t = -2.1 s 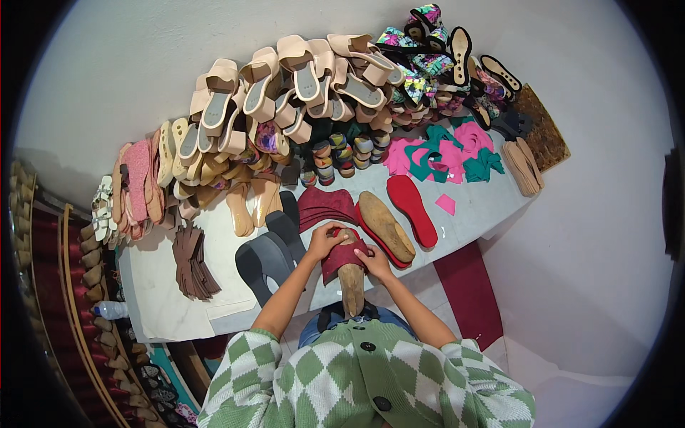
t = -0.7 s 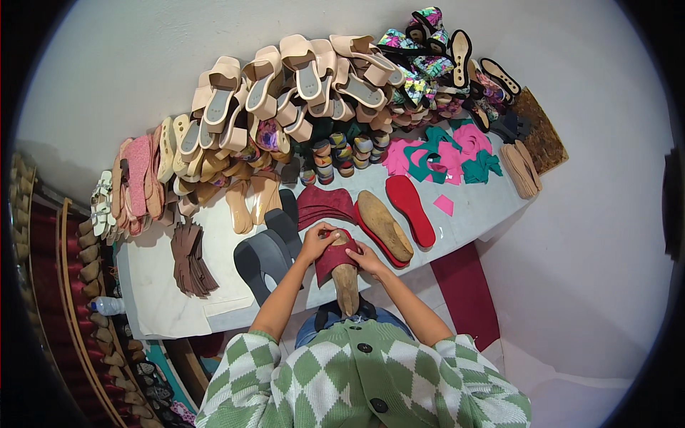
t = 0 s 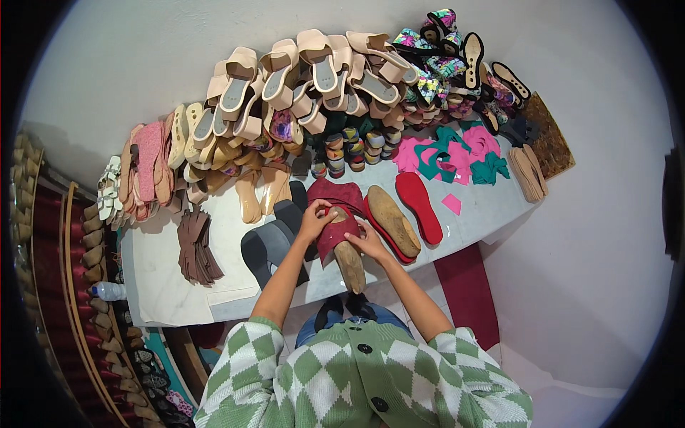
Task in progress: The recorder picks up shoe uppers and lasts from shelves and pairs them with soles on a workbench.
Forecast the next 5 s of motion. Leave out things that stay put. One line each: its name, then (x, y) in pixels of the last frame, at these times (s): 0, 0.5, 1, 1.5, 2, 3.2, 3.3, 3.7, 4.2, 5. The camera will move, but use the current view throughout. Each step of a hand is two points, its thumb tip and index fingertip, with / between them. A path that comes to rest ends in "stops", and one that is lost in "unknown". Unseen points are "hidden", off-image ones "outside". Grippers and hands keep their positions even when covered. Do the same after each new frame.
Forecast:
left hand: (337, 215)/(331, 208) (339, 222)/(334, 206) (337, 228)/(329, 210) (330, 226)/(322, 215) (334, 252)/(323, 227) unknown
right hand: (346, 235)/(354, 221) (341, 256)/(363, 223) (341, 258)/(365, 225) (338, 252)/(357, 222) (358, 239)/(366, 218) (344, 263)/(358, 239) (344, 262)/(359, 238) (372, 239)/(376, 226) (362, 242)/(361, 221) (362, 240)/(359, 222)

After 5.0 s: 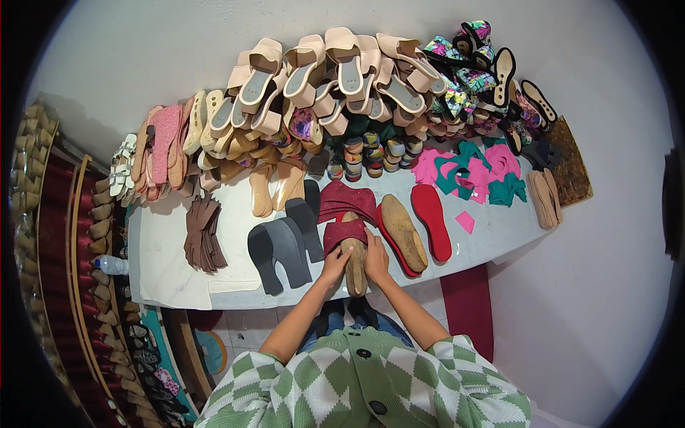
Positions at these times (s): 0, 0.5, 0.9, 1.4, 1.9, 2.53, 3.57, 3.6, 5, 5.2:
left hand: (352, 248)/(351, 246) (351, 248)/(352, 247) (349, 246)/(351, 251) (353, 247)/(351, 256) (369, 256)/(361, 257) (367, 271)/(361, 258) (369, 278)/(356, 259) (369, 278)/(355, 259) (376, 279)/(357, 259) (378, 276)/(361, 258)
right hand: (369, 248)/(368, 230) (369, 249)/(366, 228) (369, 248)/(365, 229) (369, 247)/(366, 229) (371, 250)/(367, 230) (375, 258)/(376, 235) (349, 240)/(382, 226) (349, 240)/(381, 226) (356, 239)/(374, 225) (355, 237)/(379, 221)

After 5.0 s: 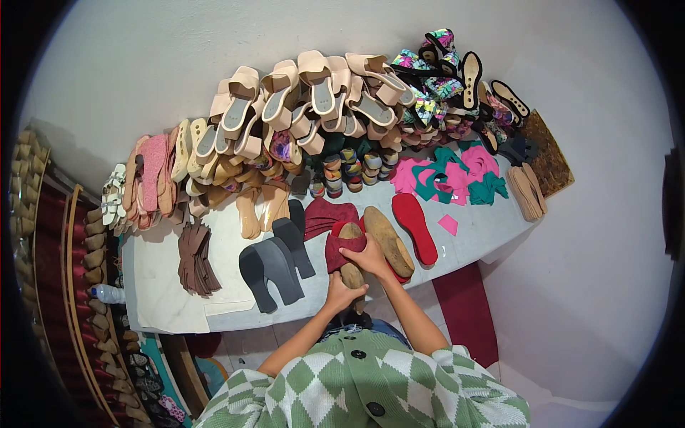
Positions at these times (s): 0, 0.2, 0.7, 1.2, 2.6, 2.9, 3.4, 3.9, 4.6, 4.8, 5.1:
left hand: (366, 289)/(346, 272) (367, 286)/(350, 270) (362, 291)/(340, 262) (361, 284)/(338, 260) (332, 232)/(319, 220) (345, 226)/(344, 219) (345, 231)/(341, 219) (343, 238)/(350, 228) (332, 245)/(340, 231) (334, 240)/(338, 228) (335, 244)/(333, 227)
right hand: (342, 252)/(358, 237) (341, 250)/(362, 232) (340, 251)/(360, 234) (335, 246)/(355, 224) (338, 248)/(357, 225) (337, 249)/(355, 226) (333, 253)/(356, 224) (329, 256)/(356, 230) stops

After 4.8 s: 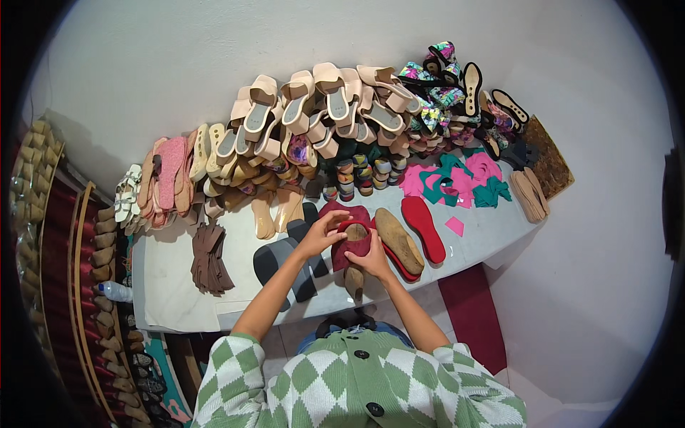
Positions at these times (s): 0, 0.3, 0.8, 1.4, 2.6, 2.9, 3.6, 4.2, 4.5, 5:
left hand: (348, 235)/(351, 224) (348, 241)/(346, 225) (352, 236)/(344, 226) (347, 233)/(342, 228) (340, 246)/(327, 245) (338, 247)/(328, 244) (335, 236)/(337, 236) (340, 234)/(335, 223) (336, 233)/(333, 227) (341, 245)/(339, 238)
right hand: (347, 255)/(367, 229) (344, 257)/(364, 229) (342, 258)/(365, 230) (342, 257)/(359, 233) (348, 257)/(360, 231) (346, 258)/(358, 231) (347, 258)/(363, 232) (359, 230)/(357, 224) (354, 232)/(356, 224) (361, 233)/(359, 229)

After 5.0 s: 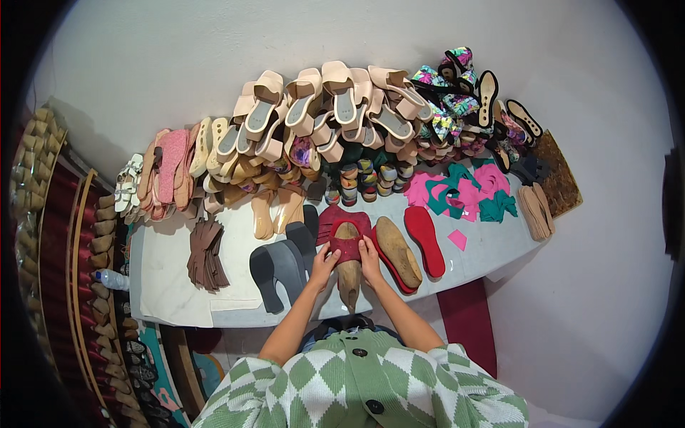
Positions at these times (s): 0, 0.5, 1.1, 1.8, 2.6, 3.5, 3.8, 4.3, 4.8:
wooden last with maroon upper and red insole: (348, 264) (347, 266) (350, 266) (350, 273) (351, 276) (333, 277) (337, 273) stops
left hand: (340, 253)/(338, 244) (339, 256)/(336, 249) (344, 266)/(336, 254) (344, 273)/(340, 261) (346, 282)/(336, 249) (333, 260)/(331, 241) (328, 248)/(331, 237) (319, 247)/(327, 247) (319, 248)/(326, 246)
right hand: (361, 241)/(359, 236) (361, 250)/(354, 246) (360, 255)/(356, 257) (363, 272)/(361, 261) (361, 283)/(363, 250) (345, 267)/(343, 257) (349, 264)/(348, 253) (339, 265)/(347, 252) (347, 243)/(338, 249)

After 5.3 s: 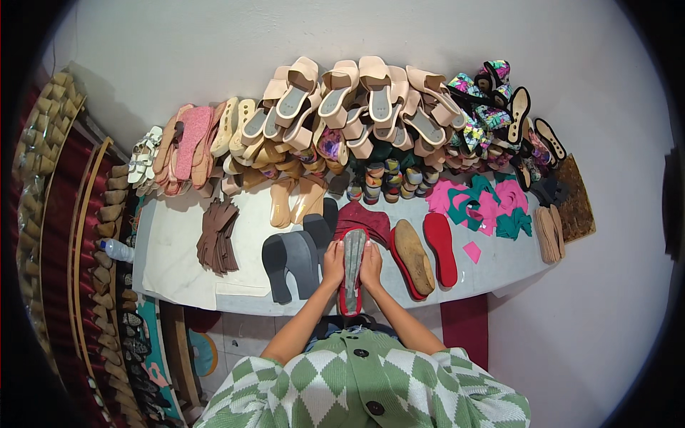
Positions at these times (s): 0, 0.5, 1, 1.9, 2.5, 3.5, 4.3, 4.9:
black heeled sole: (274, 265) (274, 265) (274, 265) (276, 266) (350, 265) (350, 260) (366, 260) (376, 250)
left hand: (340, 245)/(346, 246) (344, 245)/(346, 237) (354, 273)/(340, 249) (277, 272)/(262, 268) (345, 269)/(341, 268) (347, 265)/(341, 250) (342, 255)/(344, 256) (349, 251)/(345, 237)

